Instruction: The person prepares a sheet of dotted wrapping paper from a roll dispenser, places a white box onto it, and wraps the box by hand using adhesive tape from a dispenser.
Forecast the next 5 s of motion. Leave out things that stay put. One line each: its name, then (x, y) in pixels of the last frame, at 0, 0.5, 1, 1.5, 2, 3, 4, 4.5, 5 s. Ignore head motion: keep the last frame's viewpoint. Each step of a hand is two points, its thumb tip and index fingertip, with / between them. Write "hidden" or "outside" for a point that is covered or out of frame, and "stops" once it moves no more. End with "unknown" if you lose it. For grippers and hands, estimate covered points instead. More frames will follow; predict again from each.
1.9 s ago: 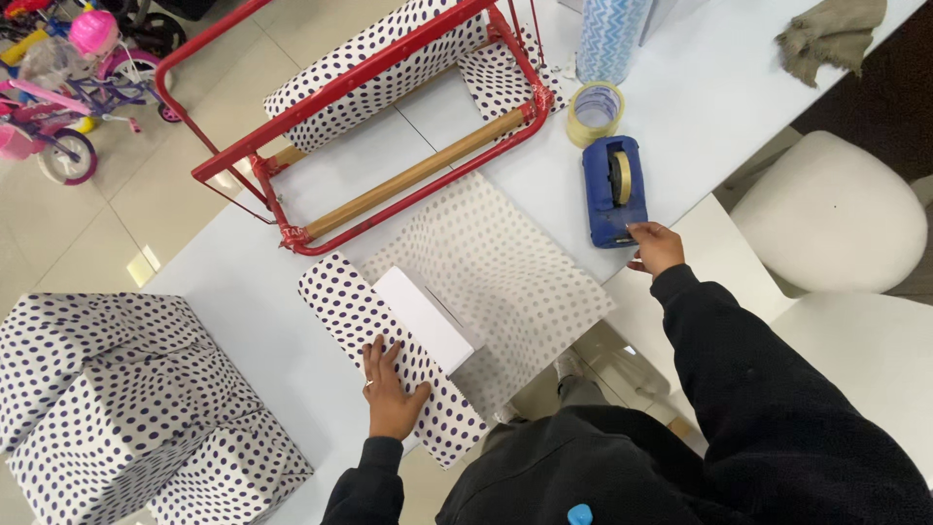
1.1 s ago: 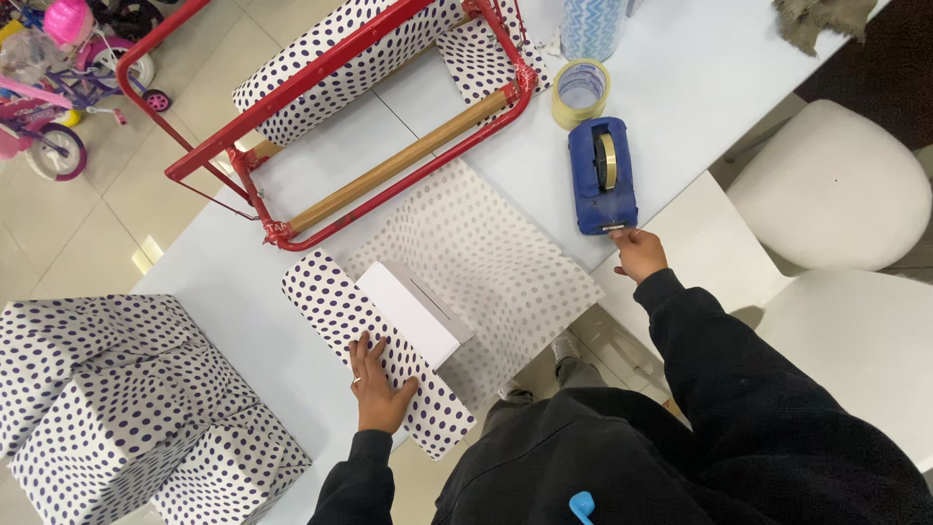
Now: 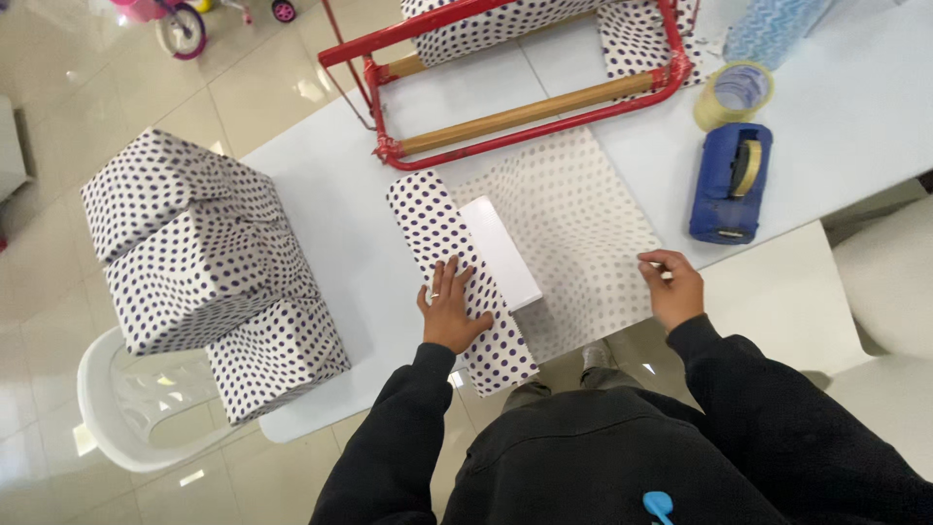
polka-dot wrapping paper sheet: (518, 255) (505, 256) (490, 260) (487, 260) (491, 262) (535, 253) (467, 268) (462, 273) (460, 282)
white box: (497, 255) (482, 249) (467, 244) (467, 247) (469, 246) (483, 246) (480, 255) hidden hidden
strip of clear tape: (650, 264) (487, 251) (479, 252) hidden hidden hidden hidden hidden hidden
left hand: (487, 316)/(470, 270) (482, 316)/(468, 270) (476, 318)/(464, 270) (476, 319)/(464, 271) (477, 318)/(466, 270) (538, 289)/(511, 253) (525, 266)/(500, 276) (465, 297)/(459, 302) (465, 301)/(459, 309)
right hand: (645, 264)/(643, 258) (489, 259)/(481, 249) (481, 252)/(491, 239) (495, 249)/(499, 239) (486, 254)/(497, 256) (642, 276)/(675, 270) (531, 349)/(514, 306) (507, 405)/(483, 349) (550, 369)/(555, 363)

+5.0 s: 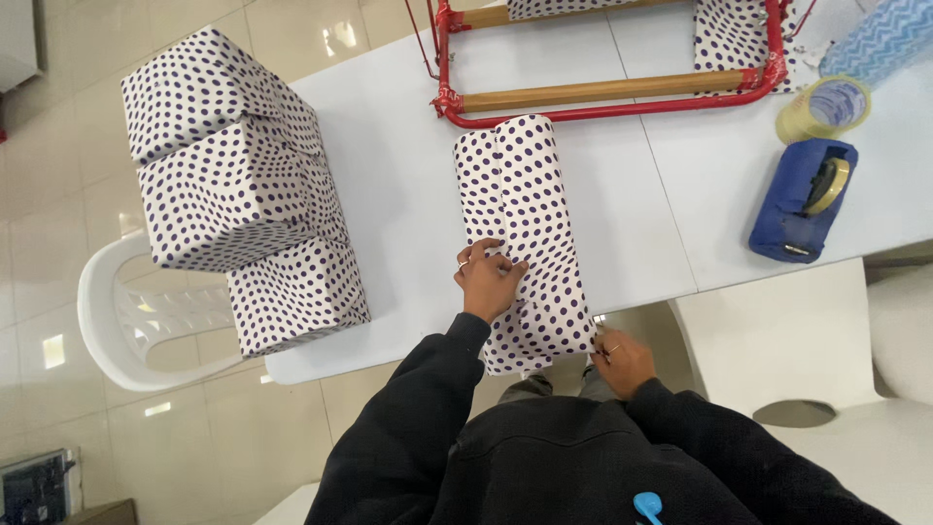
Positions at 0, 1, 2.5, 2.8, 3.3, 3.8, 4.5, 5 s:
polka-dot wrapping paper sheet: (522, 245) (526, 250) (540, 253) stops
strip of clear tape: hidden hidden hidden hidden (792, 241) (783, 252) (778, 268) (722, 295)
left hand: (526, 266)/(514, 273) (527, 269)/(514, 273) (540, 271)/(473, 243) stops
right hand: (590, 352)/(598, 347) (539, 299)/(546, 263) (797, 231)/(799, 232) (800, 238)/(798, 239) (792, 250)/(788, 257) (783, 263)/(780, 260) (772, 268)/(792, 273) (716, 292)/(728, 290)

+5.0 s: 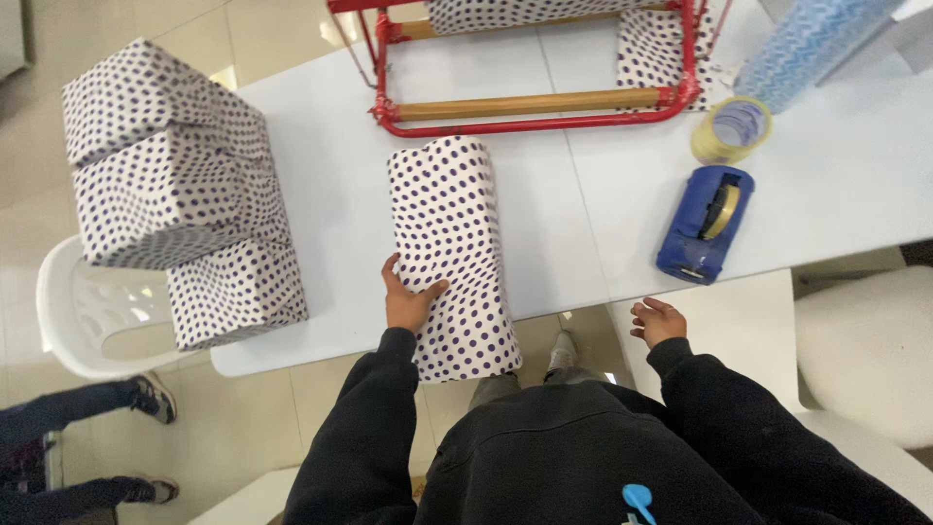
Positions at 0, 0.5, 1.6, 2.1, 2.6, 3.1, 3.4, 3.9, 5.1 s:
polka-dot wrapping paper sheet: (452, 258) (444, 259) (449, 258) (448, 260) (449, 261) (465, 268) (446, 279) (434, 275) (445, 269)
strip of clear tape: (641, 305) (442, 233) hidden hidden hidden hidden hidden hidden hidden
left hand: (445, 280)/(392, 257) (438, 284)/(390, 252) (441, 283)/(420, 258) (430, 282)/(401, 257) (409, 298)/(408, 291) (402, 257)/(405, 231) (458, 365)/(469, 366) (382, 276)/(371, 290) (386, 264)/(383, 254)
right hand: (635, 302)/(648, 300) (445, 246)/(442, 233) (427, 249)/(445, 235) (473, 230)/(479, 214) (486, 277)/(502, 274) (429, 347)/(435, 331) (436, 247)/(437, 214) (431, 252)/(443, 226) (390, 237)/(391, 239)

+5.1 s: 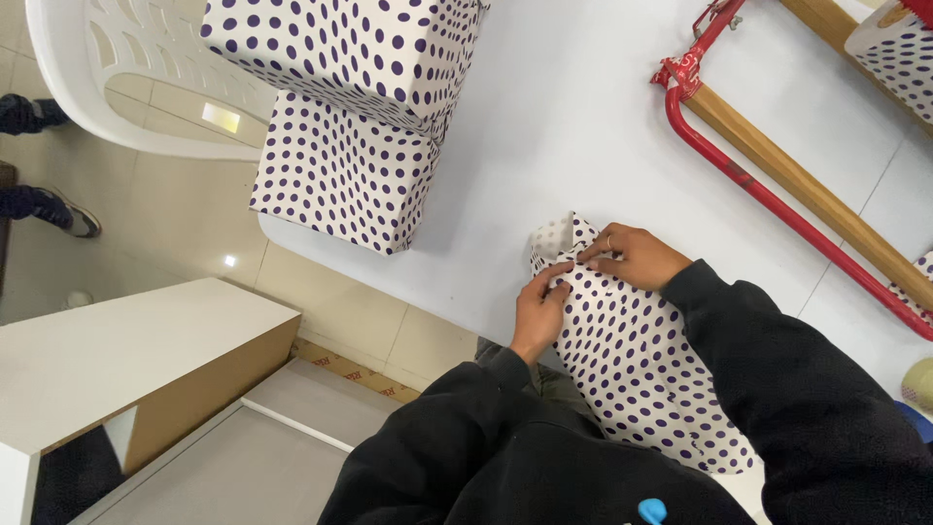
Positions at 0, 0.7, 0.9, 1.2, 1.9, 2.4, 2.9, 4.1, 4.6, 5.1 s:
polka-dot wrapping paper sheet: (634, 350) (638, 350) (638, 348) (638, 352) (634, 355) (640, 359) (643, 367) (680, 401) (642, 372) (648, 374)
left hand: (561, 283)/(557, 258) (576, 277)/(553, 259) (587, 277)/(564, 270) (565, 276)/(557, 260) (566, 274)/(526, 233) (576, 280)/(568, 277) (591, 300)/(586, 293) (624, 333)/(634, 294) (609, 314)/(614, 279) (629, 324)/(627, 285)
right hand: (590, 258)/(579, 250) (578, 264)/(589, 249) (580, 265)/(592, 246) (587, 270)/(597, 265) (584, 313)/(585, 292) (586, 308)/(591, 295) (594, 319)/(596, 291) (816, 425)/(826, 416) (859, 519)/(858, 509) (841, 481)/(827, 476)

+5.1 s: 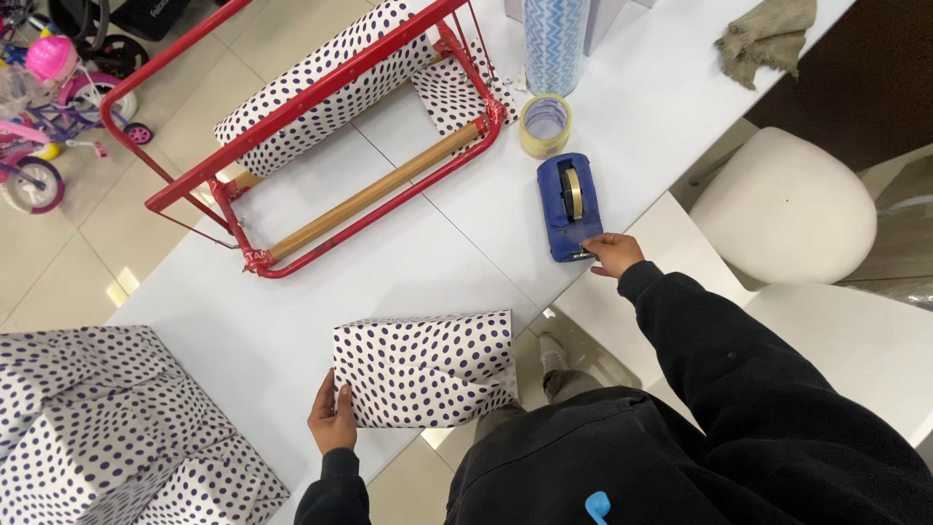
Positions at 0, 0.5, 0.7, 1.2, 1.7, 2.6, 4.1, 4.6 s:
polka-dot wrapping paper sheet: (424, 370) (425, 368) (424, 369) (416, 361) (397, 374) (406, 362) (400, 377) (432, 362)
strip of clear tape: hidden (583, 250) (588, 257) (605, 283) (312, 353) hidden hidden hidden
left hand: (348, 386)/(332, 371) (348, 384)/(333, 369) (346, 385)/(331, 371) (340, 385)/(324, 372) (327, 396)/(307, 387) (319, 401)/(317, 390) (330, 398)/(326, 371) (373, 443)/(327, 429)
right hand: (583, 242)/(584, 247) (584, 259)/(581, 268) (584, 258)/(586, 267) (587, 284)/(592, 283) (316, 357)/(304, 337) (345, 355)/(345, 350) (369, 288)/(378, 290) (475, 309)/(477, 303)

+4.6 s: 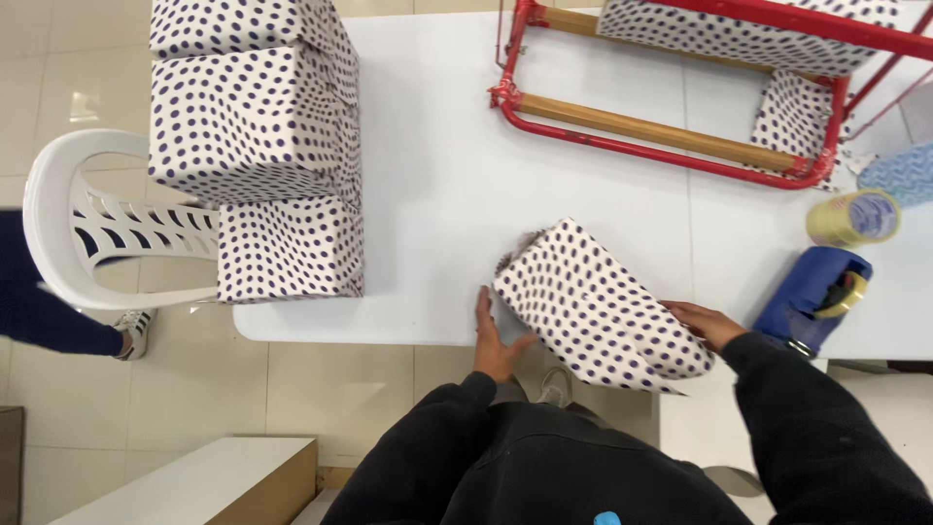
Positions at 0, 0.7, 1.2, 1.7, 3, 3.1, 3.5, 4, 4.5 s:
polka-dot wrapping paper sheet: (595, 311) (605, 314) (607, 315) (600, 316) (590, 250) stops
white box: hidden hidden hidden hidden (585, 252) (588, 257) (589, 286) (583, 273) (578, 260)
left hand: (540, 333)/(487, 283) (540, 273)/(534, 251) (544, 269)/(537, 248) (523, 327)/(491, 283) (510, 278)/(512, 251) (529, 303)/(521, 249) (568, 327)/(552, 246) (577, 321)/(579, 253) (590, 335)/(545, 247)
right hand: (674, 306)/(664, 301) (808, 309)/(808, 298) (819, 351)/(812, 345) (715, 301)/(699, 284) (641, 315)/(655, 255) (635, 315)/(651, 255) (600, 311)/(614, 246) (605, 327)/(601, 255) (608, 339)/(597, 264)

